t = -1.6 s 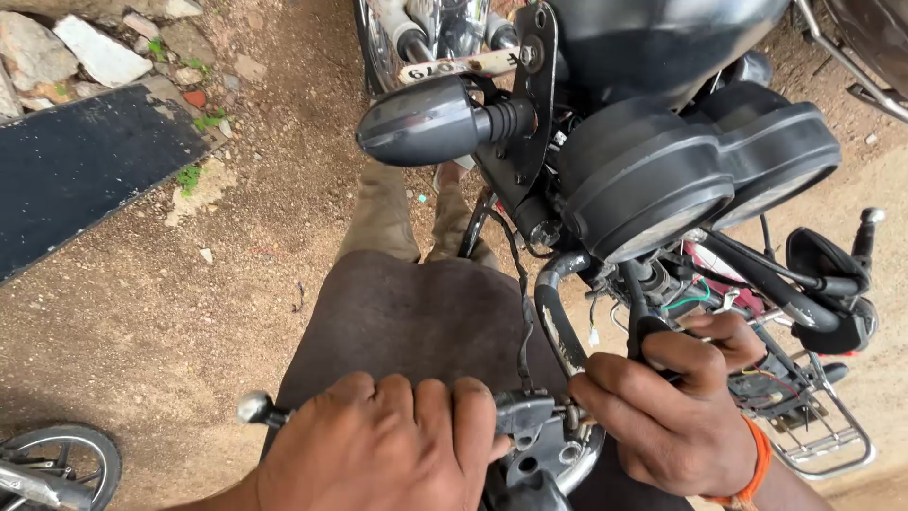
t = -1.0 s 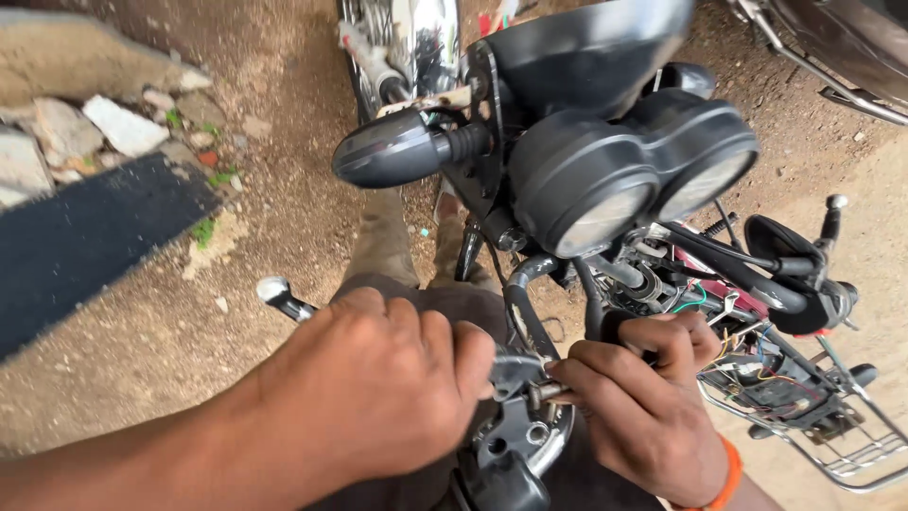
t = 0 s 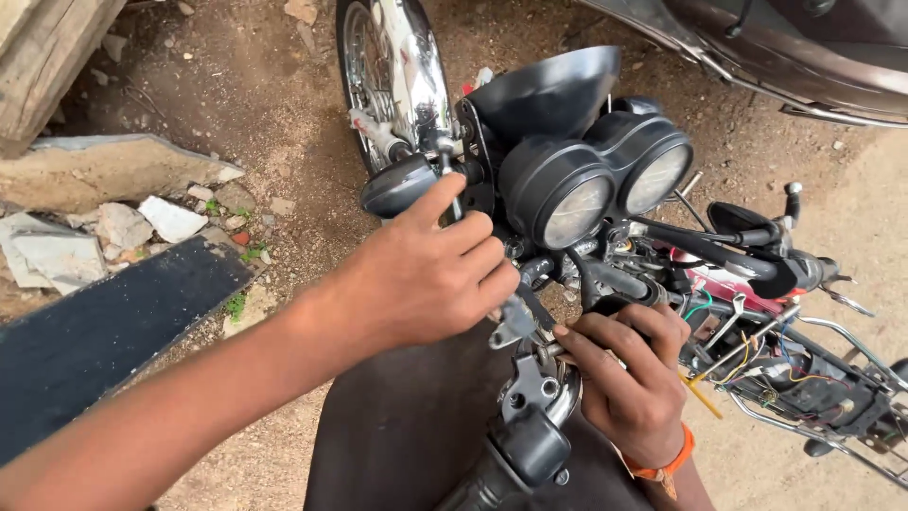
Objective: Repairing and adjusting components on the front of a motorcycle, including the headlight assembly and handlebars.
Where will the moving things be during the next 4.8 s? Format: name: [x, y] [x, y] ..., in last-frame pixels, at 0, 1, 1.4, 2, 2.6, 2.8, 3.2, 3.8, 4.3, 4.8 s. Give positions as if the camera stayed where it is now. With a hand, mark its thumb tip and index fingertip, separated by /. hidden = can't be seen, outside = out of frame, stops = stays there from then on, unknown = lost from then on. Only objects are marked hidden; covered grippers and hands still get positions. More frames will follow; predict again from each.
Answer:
black clutch lever with ball end: [475, 255] [477, 281] [493, 275] [495, 288] [490, 292] [513, 299] [457, 285] [461, 300] [435, 286] [439, 279]
clutch cable with black rubber boot: [603, 305] [591, 289] [609, 300] [602, 275] [610, 276] [614, 279] [606, 279] [609, 282] [591, 290] [561, 277]
left hand: [492, 280]/[477, 278] [497, 295]/[489, 287] [531, 310]/[514, 265] [518, 310]/[510, 278] [512, 308]/[506, 291] [514, 318]/[526, 293] [500, 391]/[476, 338] [509, 363]/[518, 350] [503, 330]/[511, 339] [495, 327]/[500, 336]
right hand: [575, 350]/[564, 327] [574, 368]/[580, 356] [586, 370]/[567, 337] [585, 361]/[583, 354] [581, 364]/[589, 349] [592, 365]/[590, 352] [582, 355]/[575, 333] [565, 363]/[563, 336] [573, 347]/[551, 324] [545, 358]/[539, 343]

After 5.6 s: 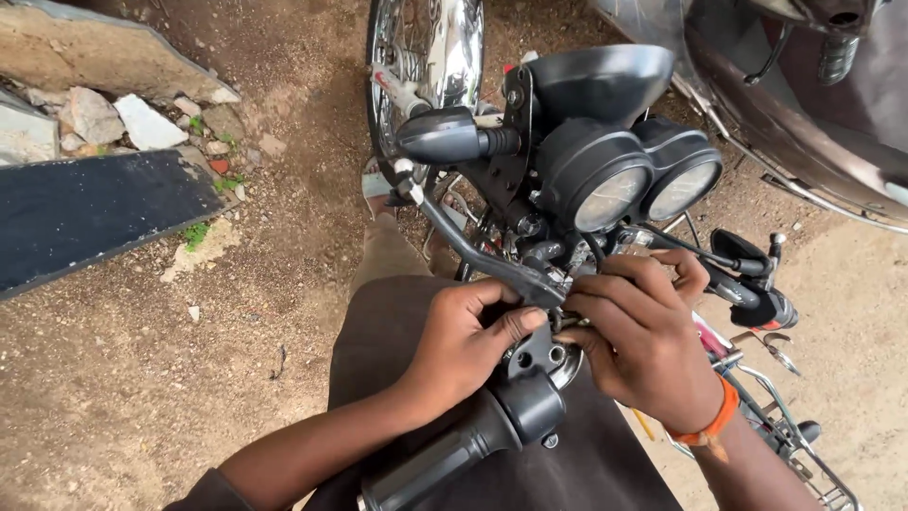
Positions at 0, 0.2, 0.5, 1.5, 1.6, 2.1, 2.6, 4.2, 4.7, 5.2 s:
black clutch lever with ball end: [471, 255] [470, 258] [469, 270] [530, 232] [540, 228] [507, 226] [528, 231] [569, 179] [593, 239] [610, 274]
clutch cable with black rubber boot: [603, 270] [608, 273] [599, 273] [638, 281] [635, 275] [664, 304] [622, 291] hidden hidden hidden
left hand: [542, 316]/[538, 306] [543, 319]/[535, 309] [542, 329]/[536, 318] [548, 326]/[549, 314] [550, 326]/[548, 310] [534, 330]/[529, 317] [565, 312]/[560, 306] [519, 251]/[493, 259] [510, 286]/[553, 284] [555, 330]/[573, 318]
right hand: [566, 333]/[573, 304] [575, 325]/[572, 304] [582, 345]/[583, 333] [606, 352]/[622, 348] [601, 355]/[617, 346] [661, 371]/[694, 322] [612, 347]/[613, 323] unknown

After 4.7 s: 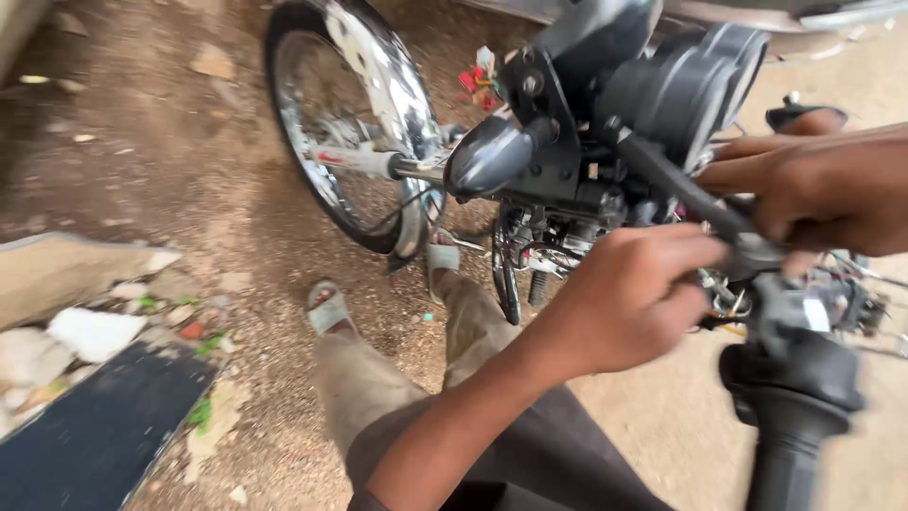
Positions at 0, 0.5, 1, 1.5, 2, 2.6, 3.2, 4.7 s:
black clutch lever with ball end: [688, 192] [645, 198] [636, 200] [633, 213] [634, 229] [594, 210] [649, 176] [618, 143]
clutch cable with black rubber boot: hidden hidden [879, 249] [793, 243] [813, 243] [840, 242] [801, 224] [868, 243]
left hand: [691, 286]/[728, 258] [722, 294]/[719, 271] [810, 308]/[769, 288] [825, 316]/[771, 305] [841, 302]/[786, 294] [785, 279]/[734, 289] [890, 274]/[843, 275] [822, 162]/[786, 166]
right hand: [887, 262]/[899, 227] [787, 282]/[783, 264] [849, 278]/[800, 258] [770, 286]/[727, 283] [761, 286]/[740, 270] [832, 286]/[826, 269] [801, 254]/[812, 252] [809, 279]/[834, 260]

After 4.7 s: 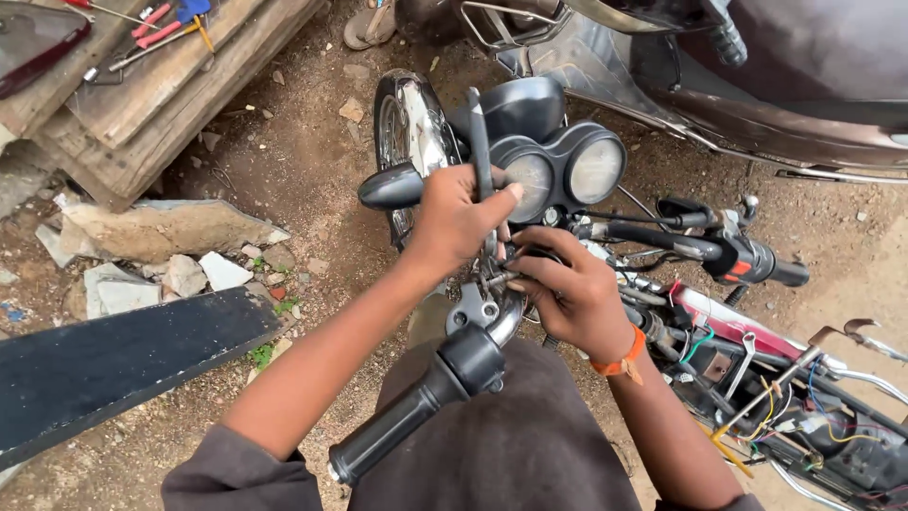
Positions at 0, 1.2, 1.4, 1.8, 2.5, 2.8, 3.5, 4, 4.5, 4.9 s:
black clutch lever with ball end: [482, 177] [419, 225] [454, 308] [471, 248] [595, 363] [589, 342] [502, 358] stops
clutch cable with black rubber boot: [536, 255] [510, 223] [548, 236] [564, 234] [610, 278] [593, 283] [503, 272] stops
left hand: [518, 190]/[517, 195] [476, 226]/[476, 226] [505, 255]/[483, 236] [544, 242]/[534, 217] [509, 270]/[505, 271] [483, 222]/[488, 200] [483, 294]/[470, 283] [461, 292]/[457, 300] [465, 272]/[453, 296] [464, 295]/[447, 290]
right hand: [519, 284]/[515, 263] [528, 274]/[510, 260] [550, 262]/[530, 245] [562, 272]/[546, 245] [621, 299]/[629, 289] [621, 317]/[626, 298] [472, 464]/[472, 449] [392, 441]/[394, 425] [426, 446]/[429, 433] [460, 469]/[457, 455]

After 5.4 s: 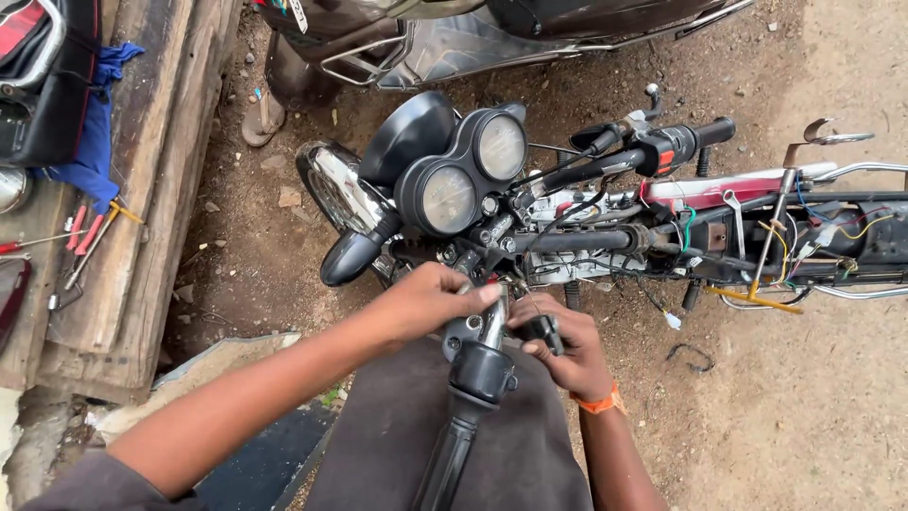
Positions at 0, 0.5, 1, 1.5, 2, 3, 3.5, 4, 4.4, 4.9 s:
black clutch lever with ball end: [536, 329] [473, 344] [427, 320] [470, 325] [470, 325] [470, 325] [482, 308] [477, 291] [479, 296] [465, 309]
clutch cable with black rubber boot: [494, 260] [510, 245] [481, 245] [493, 253] [493, 253] [493, 253] [493, 253] [493, 253] [493, 253] [508, 262]
left hand: [495, 294]/[472, 320] [478, 280]/[476, 287] [467, 269]/[476, 284] [492, 286]/[492, 294] [475, 278]/[476, 298] [459, 259]/[448, 269] [449, 336]/[449, 312] [484, 313]/[489, 293] [478, 311]/[480, 297] [407, 288]/[482, 287]
right hand: [521, 344]/[516, 321] [497, 325]/[457, 309] [437, 316]/[395, 307] [500, 440]/[444, 375] [552, 313]/[554, 275] [579, 273]/[570, 256] [548, 348]/[507, 306] [544, 334]/[521, 353] [543, 348]/[532, 336] [537, 348]/[543, 257]

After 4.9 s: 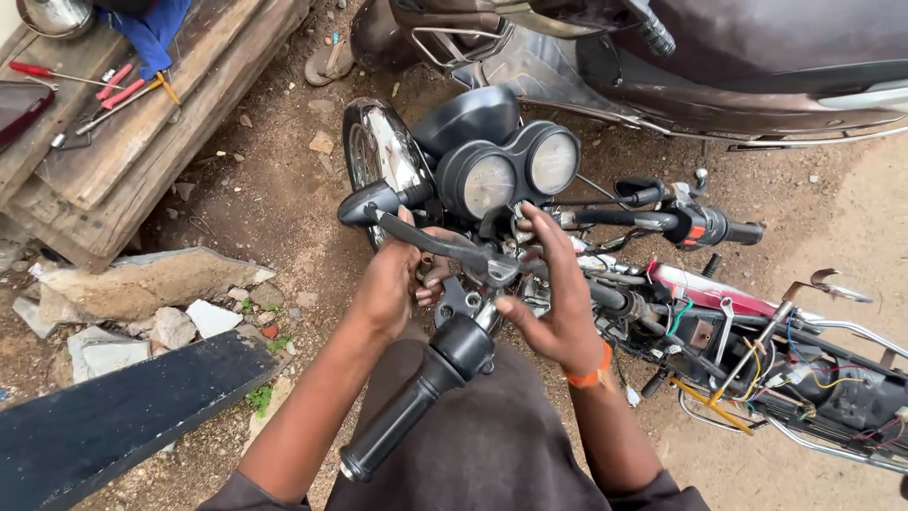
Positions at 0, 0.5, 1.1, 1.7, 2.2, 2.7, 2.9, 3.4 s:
clutch cable with black rubber boot: [499, 227] [471, 216] hidden hidden hidden hidden hidden hidden
left hand: [399, 212]/[466, 246] [414, 281]/[432, 270] [235, 241]/[242, 243] [149, 209]/[143, 206] unknown
right hand: [492, 299]/[533, 218] [482, 265]/[478, 217] [446, 364]/[443, 362] [221, 177]/[222, 184] [210, 144]/[212, 141] [218, 139]/[219, 138] [206, 133]/[207, 134] [217, 164]/[221, 164]

